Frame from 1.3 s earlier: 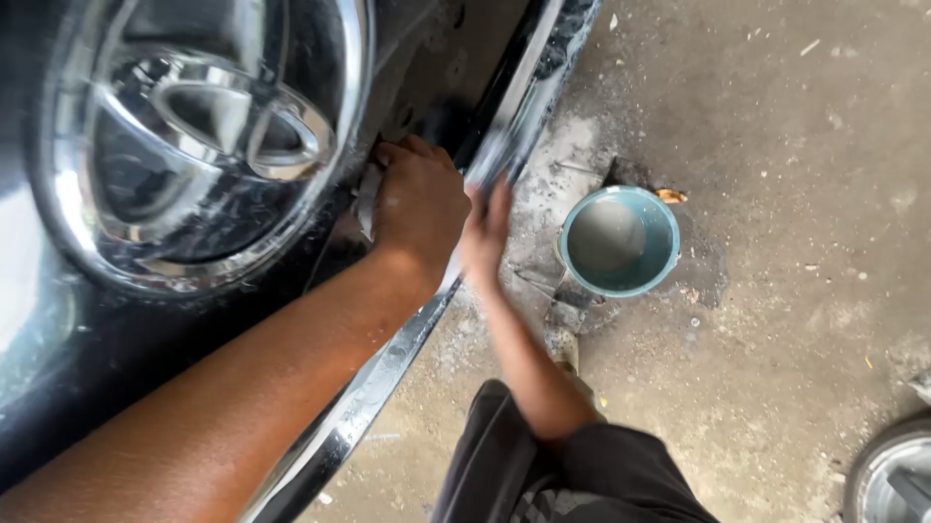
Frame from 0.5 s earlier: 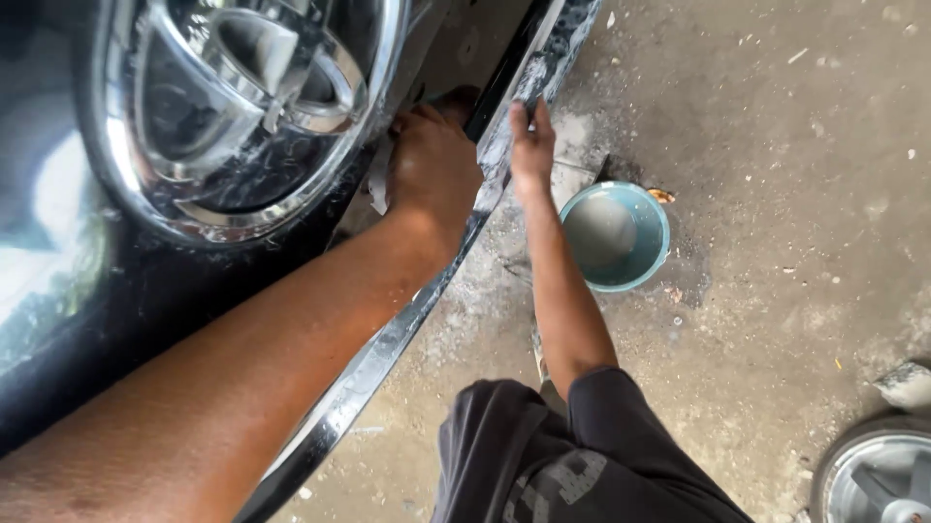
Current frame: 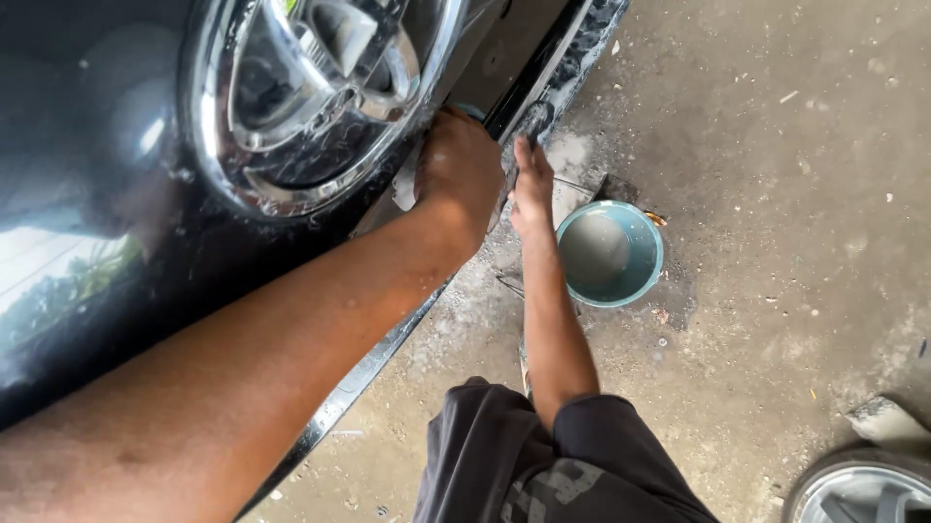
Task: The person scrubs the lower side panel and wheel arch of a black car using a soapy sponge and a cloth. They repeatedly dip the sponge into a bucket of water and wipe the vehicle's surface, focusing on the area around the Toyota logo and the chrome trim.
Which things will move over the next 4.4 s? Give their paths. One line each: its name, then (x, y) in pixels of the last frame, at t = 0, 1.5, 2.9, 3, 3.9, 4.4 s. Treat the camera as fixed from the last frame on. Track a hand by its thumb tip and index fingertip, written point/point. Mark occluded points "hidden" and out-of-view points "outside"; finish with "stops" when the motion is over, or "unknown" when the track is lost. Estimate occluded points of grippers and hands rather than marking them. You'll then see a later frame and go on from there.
long dark speckled sanding block: (518, 154) (511, 155) (499, 173) (441, 266) (427, 291) hidden
crumpled grey cloth: (407, 182) hidden (396, 169) (395, 156) (399, 159) (397, 184)
right hand: (515, 146)/(512, 145) (505, 155)/(504, 145) (498, 167)/(498, 163) (452, 221)/(472, 194) (431, 253)/(443, 228) (445, 226)/(462, 202)

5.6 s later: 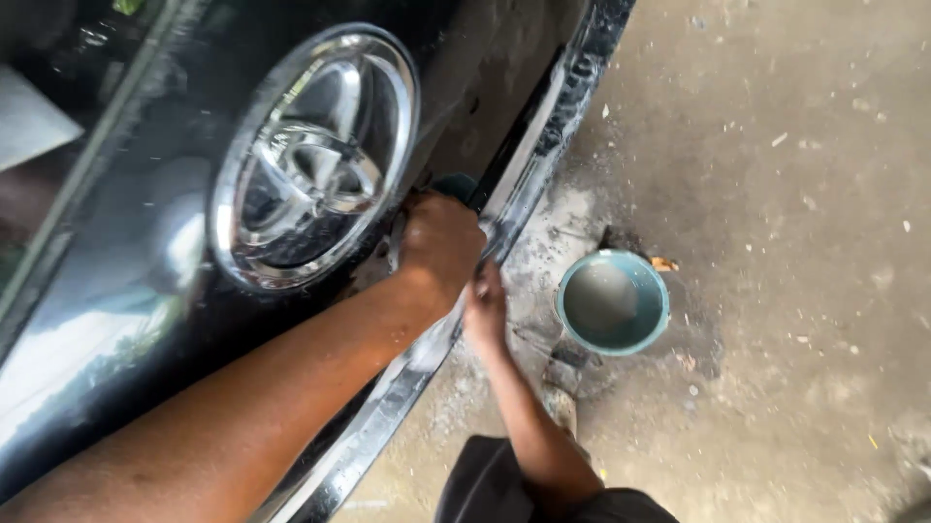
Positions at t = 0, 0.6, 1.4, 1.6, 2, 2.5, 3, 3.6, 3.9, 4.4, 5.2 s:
long dark speckled sanding block: (470, 283) (485, 236) (474, 266) (486, 237) (490, 228) (467, 270) (440, 317) (484, 238) (448, 302) (426, 346) (486, 249)
crumpled grey cloth: (397, 240) (393, 238) (390, 233) (390, 231) (387, 239) (387, 237) (386, 231) (387, 233) (389, 220) (407, 221) (404, 224)
left hand: (444, 249)/(443, 237) (440, 254)/(437, 243) (429, 257)/(430, 237) (432, 248)/(430, 233) (434, 249)/(432, 236) (435, 251)/(431, 230) (425, 255)/(424, 238) (438, 249)/(437, 237) (426, 254)/(430, 241) (444, 267)/(438, 245) (458, 251)/(461, 224)
right hand: (466, 271)/(475, 252) (487, 225)/(494, 222) (474, 241)/(476, 226) (485, 226)/(484, 222) (492, 214)/(493, 208) (461, 258)/(480, 238) (444, 276)/(469, 247) (484, 230)/(500, 218) (451, 288)/(476, 268) (431, 327)/(454, 298) (486, 242)/(485, 233)

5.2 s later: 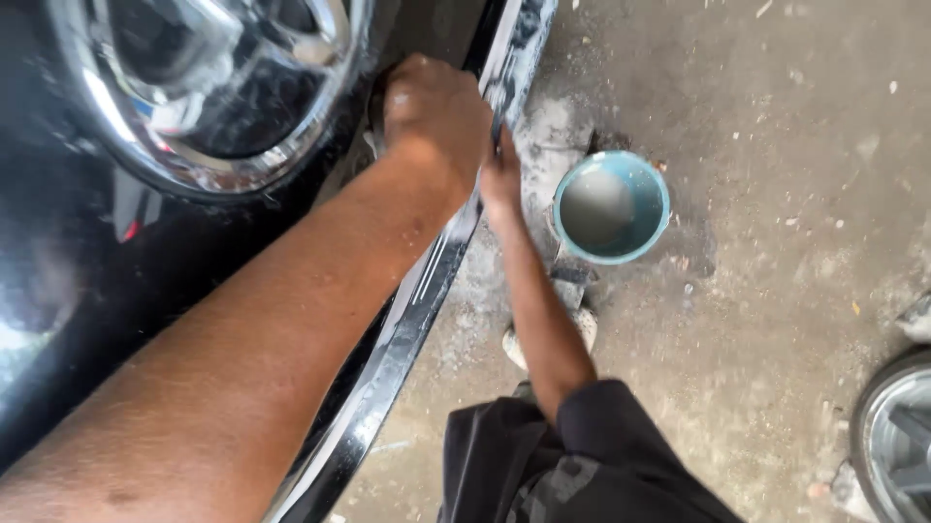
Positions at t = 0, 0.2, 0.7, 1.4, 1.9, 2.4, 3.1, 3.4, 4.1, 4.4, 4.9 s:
long dark speckled sanding block: (487, 157) (451, 234) (480, 139) (477, 111) (482, 118) (506, 90) (466, 186) (459, 204) (512, 118) (446, 234) (609, 241)
crumpled grey cloth: (378, 122) (375, 131) (353, 143) (366, 158) (356, 136) (362, 113) (372, 90) (380, 75) (375, 88) (359, 90) (414, 133)
left hand: (445, 150)/(446, 118) (436, 139)/(440, 111) (428, 136)/(417, 136) (421, 131)/(418, 117) (423, 127)/(417, 119) (425, 128)/(426, 106) (435, 119)/(428, 112) (435, 118)/(429, 115) (429, 135)/(425, 127) (426, 132)/(424, 119) (391, 144)/(383, 131)
right hand: (486, 149)/(485, 139) (458, 201)/(479, 169) (479, 122)/(496, 108) (480, 130)/(463, 117) (473, 110)/(504, 75) (505, 85)/(511, 79) (473, 154)/(486, 137) (470, 180)/(499, 164) (511, 103)/(507, 101) (449, 216)/(463, 190) (633, 216)/(622, 200)

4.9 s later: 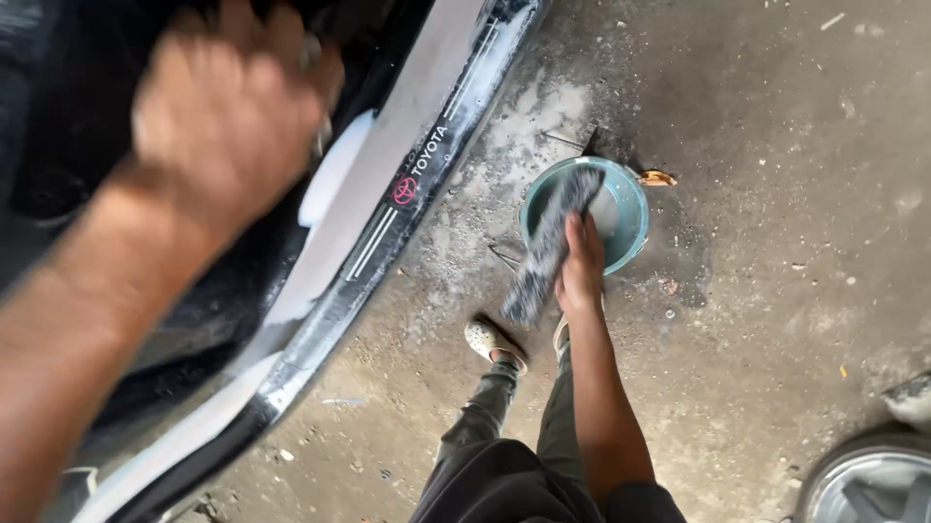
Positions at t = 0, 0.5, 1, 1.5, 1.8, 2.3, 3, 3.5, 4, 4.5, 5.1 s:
long dark speckled sanding block: (553, 244) (645, 357) (653, 358) (598, 370) (548, 417) (560, 413) (586, 387) (579, 394) (576, 412) (573, 419) (578, 410)
crumpled grey cloth: (314, 94) (329, 200) (338, 261) (343, 301) (487, 356) (531, 354) (614, 321) (619, 338) (611, 357) (609, 368) (615, 359)
left hand: (281, 102)/(279, 88) (379, 205)/(387, 192) (437, 107)/(442, 101) (353, 334)/(368, 328) (491, 325)/(498, 326) (552, 355)/(529, 297) (474, 109)/(512, 40) (480, 106)/(518, 38) (400, 184)/(436, 128) (360, 252)/(397, 198) (440, 143)/(467, 84)
right hand: (576, 220)/(573, 204) (666, 332)/(655, 319) (676, 337)/(670, 324) (614, 345)/(603, 321) (535, 415)/(541, 326) (547, 416)/(528, 358) (586, 367)/(614, 322) (585, 379)/(617, 351) (578, 396)/(611, 371) (575, 401)/(612, 379) (583, 394)/(615, 370)

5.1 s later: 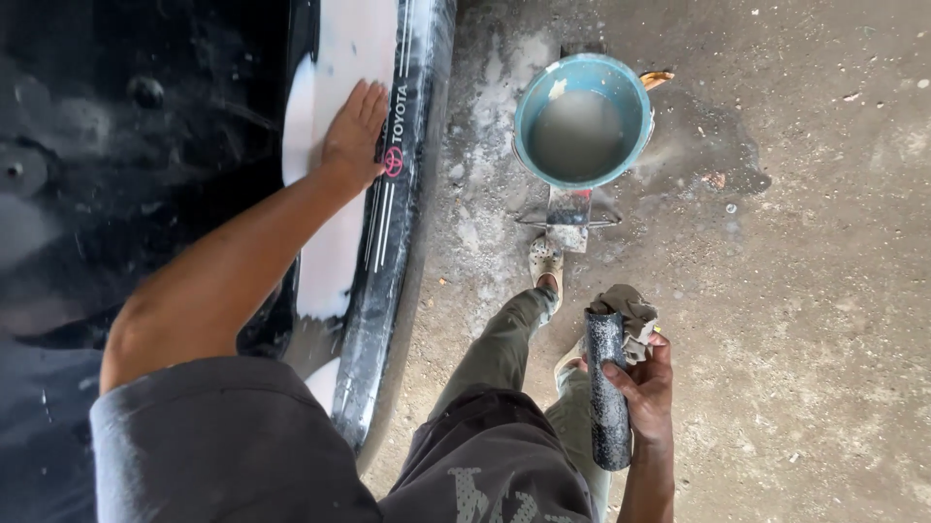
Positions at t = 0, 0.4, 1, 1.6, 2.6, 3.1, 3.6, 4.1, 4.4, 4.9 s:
long dark speckled sanding block: (608, 388) (600, 389) (606, 400) (611, 402) (672, 382) (739, 338) (714, 314) (759, 320) (755, 315) (712, 354)
crumpled grey cloth: (628, 317) (624, 314) (631, 330) (628, 331) (591, 180) (574, 190) (302, 227) (249, 155) (219, 114) (251, 332)
left hand: (381, 167)/(383, 103) (391, 170)/(398, 100) (344, 258)/(350, 192) (378, 243)/(361, 190) (610, 187)/(587, 165) (581, 205)/(562, 193) (335, 240)/(270, 214) (277, 68)/(279, 74) (280, 118)/(275, 116) (302, 343)/(299, 334)
right hand: (606, 367)/(635, 329) (599, 367)/(631, 329) (607, 377)/(639, 343) (609, 379)/(637, 343) (656, 356)/(668, 306) (730, 318)/(735, 287) (695, 286)/(691, 262) (753, 298)/(756, 281) (747, 282)/(749, 265) (712, 322)/(717, 288)

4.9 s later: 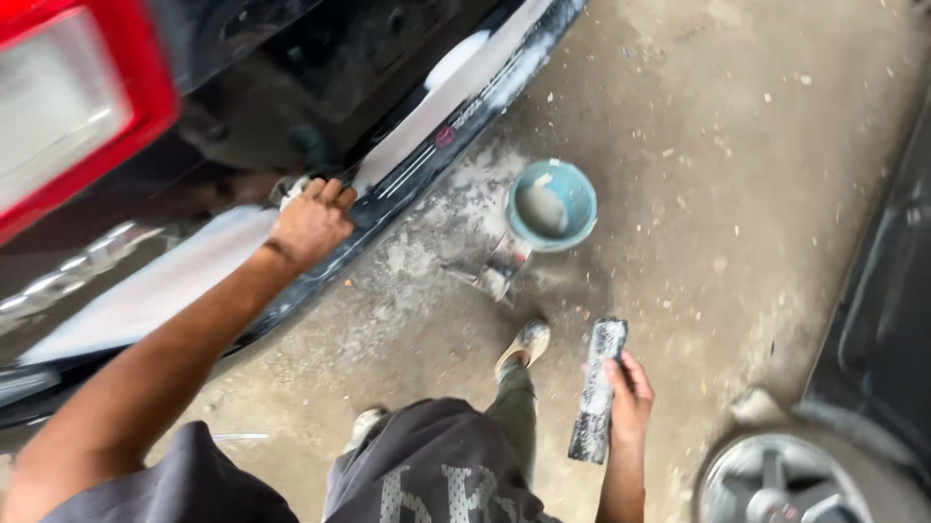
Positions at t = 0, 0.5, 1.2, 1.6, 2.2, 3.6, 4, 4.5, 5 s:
long dark speckled sanding block: (598, 391) (552, 465) (507, 448) (487, 436) (492, 428) (489, 379) (487, 339) (496, 323) (486, 329)
crumpled grey cloth: (297, 192) (286, 339) (346, 386) (467, 396) (481, 411) (505, 331) (503, 321) (490, 302) (481, 308)
left hand: (332, 229)/(329, 221) (305, 343)/(296, 330) (331, 352)/(352, 359) (478, 391)/(480, 360) (507, 436)/(511, 396) (523, 347)/(532, 329) (530, 305)/(521, 315) (510, 279)/(512, 283) (498, 296)/(503, 292)
right hand: (610, 367)/(616, 351) (575, 443)/(571, 430) (533, 440)/(542, 419) (508, 431)/(530, 412) (507, 425)/(539, 406) (512, 383)/(520, 376) (509, 343)/(511, 341) (511, 319)/(524, 313) (503, 326)/(524, 318)

